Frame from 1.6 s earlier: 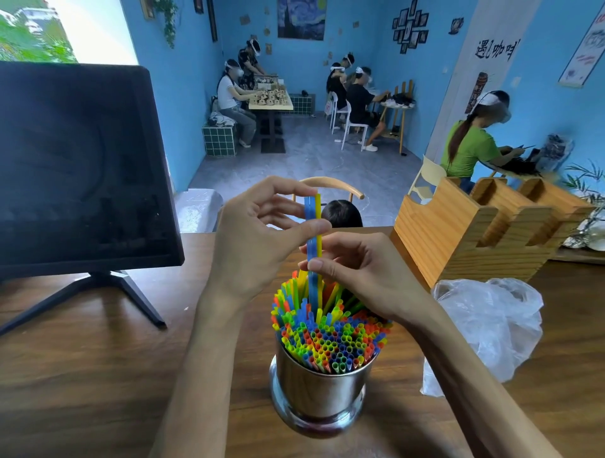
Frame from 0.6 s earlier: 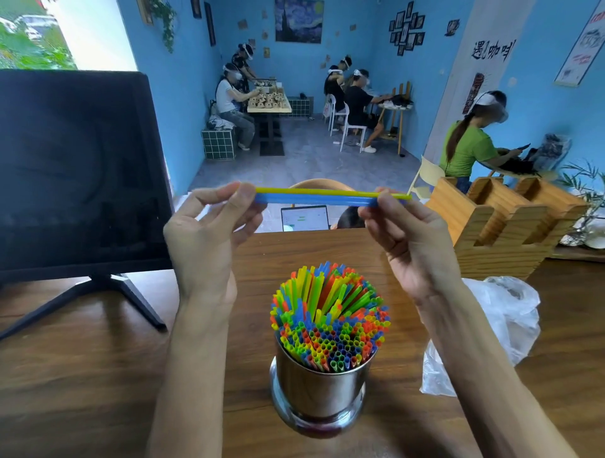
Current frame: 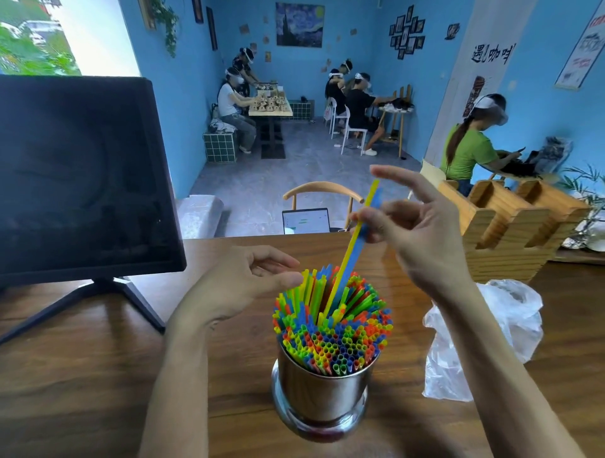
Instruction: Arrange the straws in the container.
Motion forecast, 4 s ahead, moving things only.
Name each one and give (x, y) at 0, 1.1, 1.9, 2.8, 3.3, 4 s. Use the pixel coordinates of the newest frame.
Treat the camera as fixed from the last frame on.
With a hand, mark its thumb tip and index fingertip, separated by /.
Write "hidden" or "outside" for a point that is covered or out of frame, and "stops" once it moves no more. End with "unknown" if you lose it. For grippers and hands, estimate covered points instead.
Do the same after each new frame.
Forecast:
pair of yellow and orange straws: hidden (301, 277) (332, 203) (330, 266) (324, 279) hidden
left hand: (303, 279)/(301, 267) (310, 249)/(313, 243) (266, 189)/(258, 187) (310, 277)/(304, 274) (311, 276)/(303, 274) (309, 242)/(310, 242)
right hand: (359, 213)/(371, 171) (329, 260)/(321, 258) (389, 208)/(373, 204) (318, 250)/(319, 244) (311, 273)/(312, 254) (303, 275)/(302, 254)

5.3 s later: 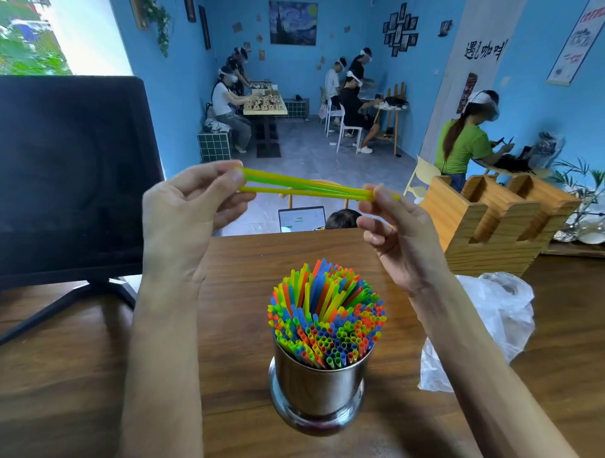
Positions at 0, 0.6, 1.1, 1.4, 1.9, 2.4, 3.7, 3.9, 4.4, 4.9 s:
bunch of yellow and green straws: (312, 188) (361, 226) (348, 253) (328, 281) hidden hidden hidden hidden hidden hidden
bunch of green and orange straws: hidden hidden hidden hidden hidden (311, 255) (347, 233) (328, 259) hidden hidden
left hand: (241, 171)/(238, 164) (300, 295)/(306, 273) (311, 277)/(302, 266) (308, 276)/(302, 272) (302, 262)/(307, 261) (312, 196)/(324, 187) (296, 289)/(307, 286) (291, 263)/(293, 258) (298, 254)/(305, 262) (301, 272)/(298, 277)
right hand: (372, 189)/(361, 191) (400, 163)/(383, 173) (355, 205)/(354, 210) (320, 265)/(322, 247) (324, 262)/(308, 276) (304, 263)/(294, 259) (367, 185)/(366, 167) (324, 228)/(332, 187) (318, 266)/(304, 279) (335, 241)/(311, 263)

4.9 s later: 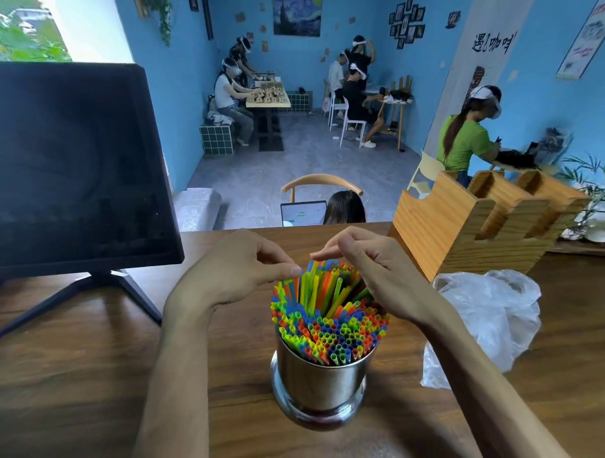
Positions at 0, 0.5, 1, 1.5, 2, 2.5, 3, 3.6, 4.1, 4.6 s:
yellow straw: hidden (297, 252) (323, 185) (369, 235) hidden hidden hidden hidden hidden hidden
pair of orange and green straws: hidden hidden hidden hidden hidden hidden (330, 252) (325, 227) (317, 264) hidden
left hand: (305, 267)/(301, 272) (296, 197)/(306, 200) (248, 153)/(254, 154) (316, 280)/(312, 273) (304, 248)/(303, 251) (312, 248)/(314, 247) (350, 248)/(344, 249) (338, 214)/(336, 197) (329, 243)/(331, 220) (328, 255)/(325, 257)
right hand: (340, 236)/(315, 258) (323, 239)/(304, 238) (395, 205)/(381, 209) (393, 179)/(407, 141) (323, 266)/(315, 270) (335, 257)/(336, 264) (333, 213)/(332, 213) (337, 214)/(331, 197) (353, 231)/(346, 229) (343, 259)/(340, 269)

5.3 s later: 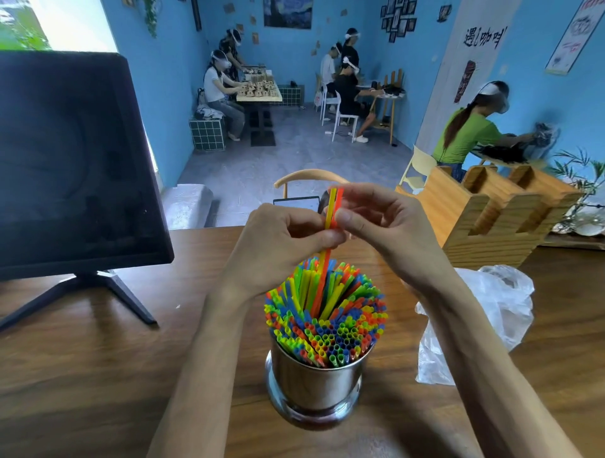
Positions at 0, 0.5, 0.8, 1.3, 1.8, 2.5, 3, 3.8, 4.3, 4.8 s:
pair of orange and yellow straws: (326, 247) (289, 187) (291, 192) (370, 204) (342, 240) hidden hidden hidden hidden hidden
orange straw: hidden hidden hidden hidden hidden hidden hidden (334, 259) (363, 189) (272, 216)
left hand: (346, 234)/(342, 237) (296, 170)/(257, 112) (249, 163)/(233, 144) (329, 285)/(323, 277) (311, 300)/(307, 289) (314, 241)/(316, 243) (330, 258)/(341, 257) (337, 247)/(338, 242) (313, 222)/(318, 234) (241, 156)/(234, 152)
right hand: (337, 211)/(331, 192) (317, 250)/(306, 237) (350, 221)/(347, 215) (390, 151)/(388, 135) (337, 217)/(368, 150) (341, 242)/(323, 243) (348, 257)/(346, 274) (346, 221)/(347, 209) (422, 148)/(427, 135) (334, 283)/(331, 269)

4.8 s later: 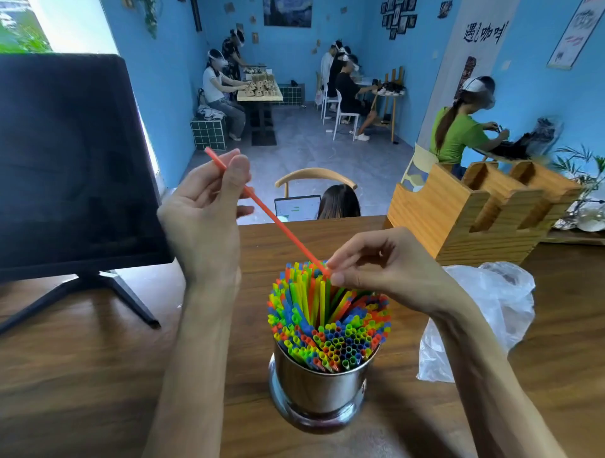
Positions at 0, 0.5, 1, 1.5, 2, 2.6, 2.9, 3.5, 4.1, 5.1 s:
orange straw: (269, 214) (319, 278) hidden hidden hidden hidden hidden hidden hidden hidden
green straw: hidden hidden (325, 286) (333, 248) (332, 248) hidden hidden hidden hidden hidden
left hand: (238, 155)/(231, 151) (335, 234)/(335, 231) (330, 265)/(331, 267) (344, 243)/(345, 235) (324, 235)/(357, 222) (315, 251)/(299, 244) (322, 243)/(320, 240) (317, 237)/(327, 238) (337, 211)/(336, 214) (317, 229)/(328, 235)
right hand: (332, 281)/(329, 267) (344, 257)/(340, 269) (337, 250)/(333, 258) (340, 184)/(337, 185) (357, 186)/(345, 177) (315, 260)/(319, 254) (330, 262)/(330, 260) (333, 254)/(337, 271) (353, 183)/(350, 213) (326, 242)/(332, 263)

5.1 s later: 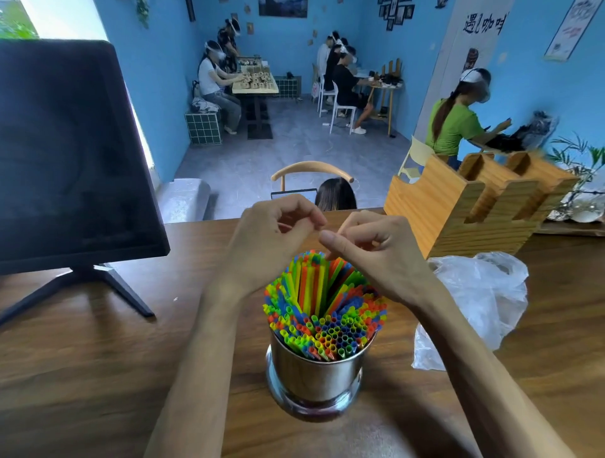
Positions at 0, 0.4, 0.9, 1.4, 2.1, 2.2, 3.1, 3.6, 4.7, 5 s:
green straw: hidden hidden (315, 223) (318, 220) (321, 218) (322, 232) hidden hidden hidden hidden
yellow straw: hidden hidden hidden hidden hidden hidden hidden (322, 253) (330, 218) (322, 238)
left hand: (312, 219)/(324, 225) (340, 246)/(341, 262) (310, 164)/(318, 164) (340, 214)/(357, 213) (322, 195)/(321, 167) (323, 196)/(320, 164) (326, 258)/(326, 252) (337, 245)/(324, 250) (334, 257)/(318, 243) (327, 254)/(297, 247)
right hand: (322, 232)/(328, 254) (363, 198)/(353, 242) (343, 206)/(341, 261) (325, 217)/(318, 245) (311, 217)/(315, 188) (310, 232)/(316, 212) (320, 245)/(329, 264) (329, 189)/(332, 213) (329, 177)/(340, 147) (317, 212)/(326, 169)

